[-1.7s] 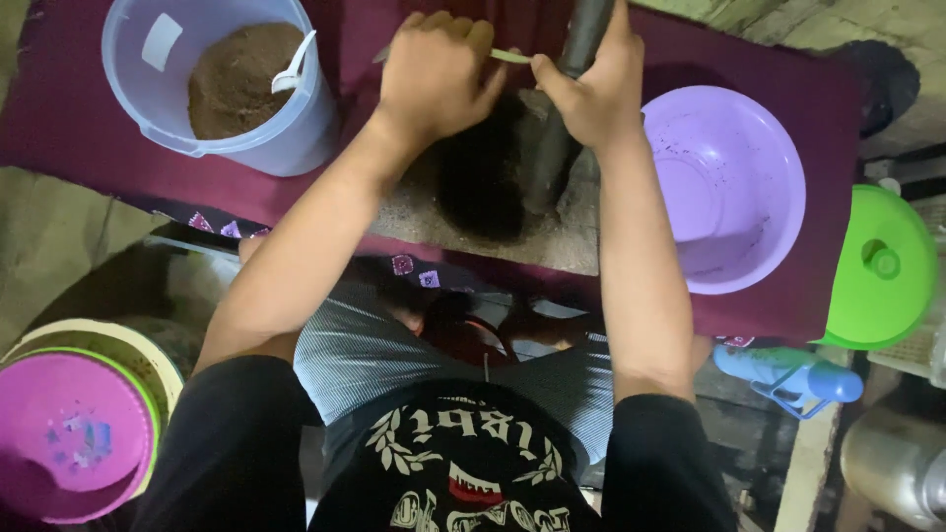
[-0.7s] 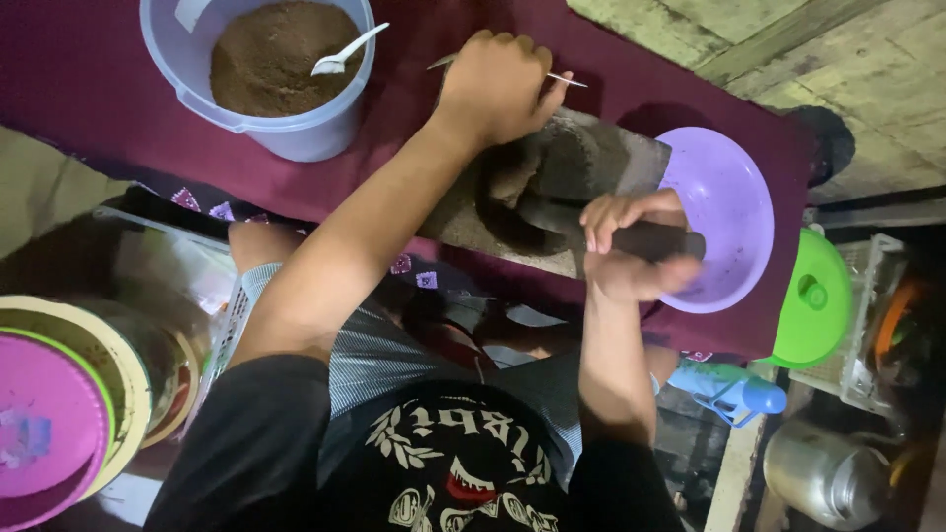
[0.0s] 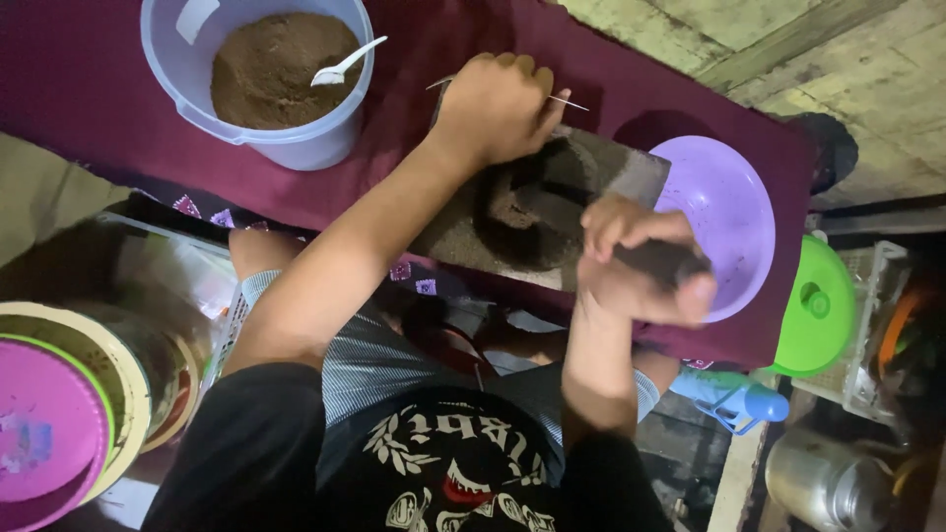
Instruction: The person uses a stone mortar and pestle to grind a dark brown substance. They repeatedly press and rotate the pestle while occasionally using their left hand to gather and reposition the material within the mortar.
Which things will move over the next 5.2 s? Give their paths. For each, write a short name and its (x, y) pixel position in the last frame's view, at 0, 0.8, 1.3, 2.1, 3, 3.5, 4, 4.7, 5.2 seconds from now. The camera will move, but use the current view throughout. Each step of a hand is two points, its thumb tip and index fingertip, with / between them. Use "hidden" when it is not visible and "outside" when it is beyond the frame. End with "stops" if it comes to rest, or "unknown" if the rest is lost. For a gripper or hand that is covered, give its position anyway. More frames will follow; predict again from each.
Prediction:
dark stone pestle: (609, 236) (565, 239) (587, 243) (595, 231) (589, 207) (573, 224) (593, 219) (601, 246) (596, 232)
right hand: (699, 276)/(625, 248) (644, 273)/(623, 252) (709, 287)/(662, 284) (668, 268)/(606, 242) (650, 217)/(594, 204) (645, 256)/(608, 240) (662, 244)/(608, 228) (693, 292)/(623, 264) (667, 266)/(605, 246)

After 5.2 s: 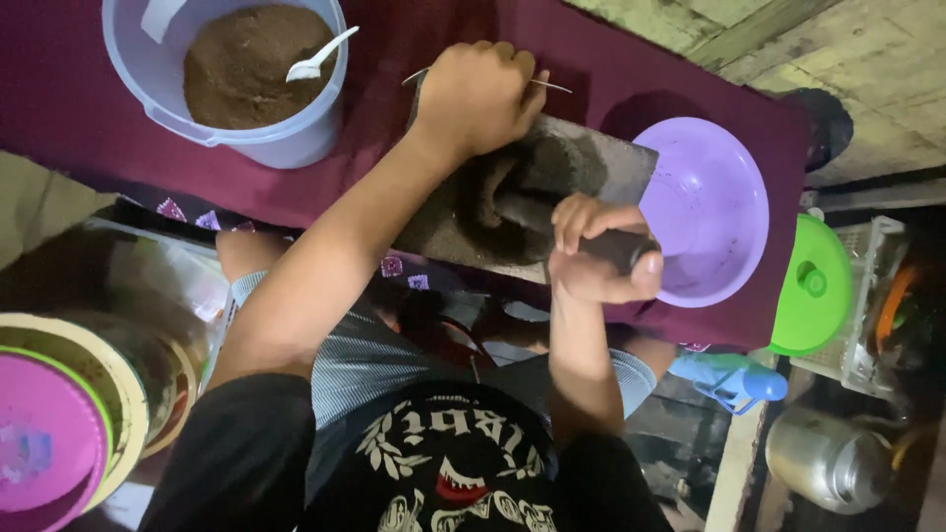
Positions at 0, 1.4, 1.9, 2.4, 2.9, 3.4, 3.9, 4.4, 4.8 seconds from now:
dark stone pestle: (576, 229) (582, 276) (607, 266) (577, 239) (581, 233) (594, 236) (589, 240) (602, 255) (577, 238)
right hand: (648, 262)/(587, 243) (688, 334)/(619, 295) (696, 350)/(635, 300) (661, 308)/(588, 260) (668, 285)/(592, 244) (690, 294)/(610, 253) (694, 301)/(609, 260) (677, 303)/(620, 268) (668, 275)/(600, 254)

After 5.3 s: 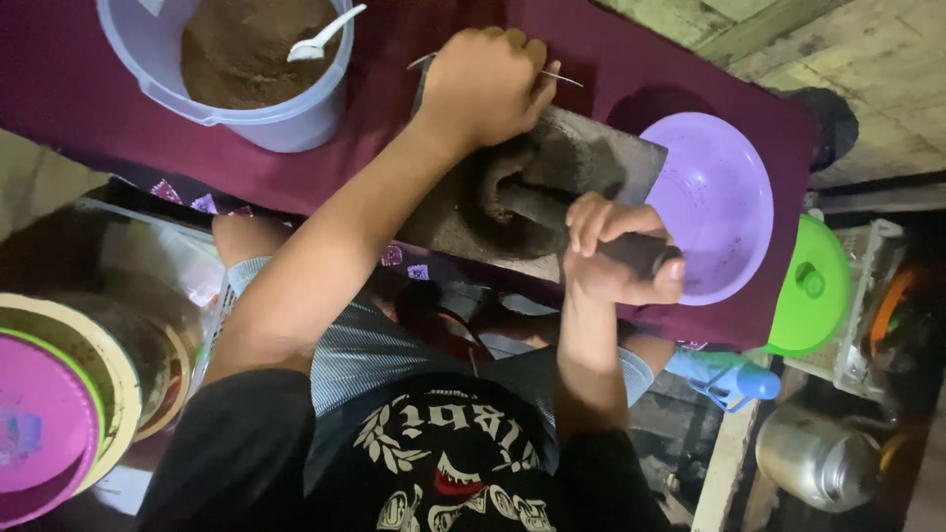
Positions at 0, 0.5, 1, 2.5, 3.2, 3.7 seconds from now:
dark stone pestle: (587, 228) (569, 221) (584, 209) (587, 216) (585, 231) (585, 216)
right hand: (673, 262)/(603, 243) (637, 258)/(572, 241) (652, 234)/(591, 213) (668, 242)/(605, 231) (662, 250)/(591, 233) (661, 232)/(592, 214)

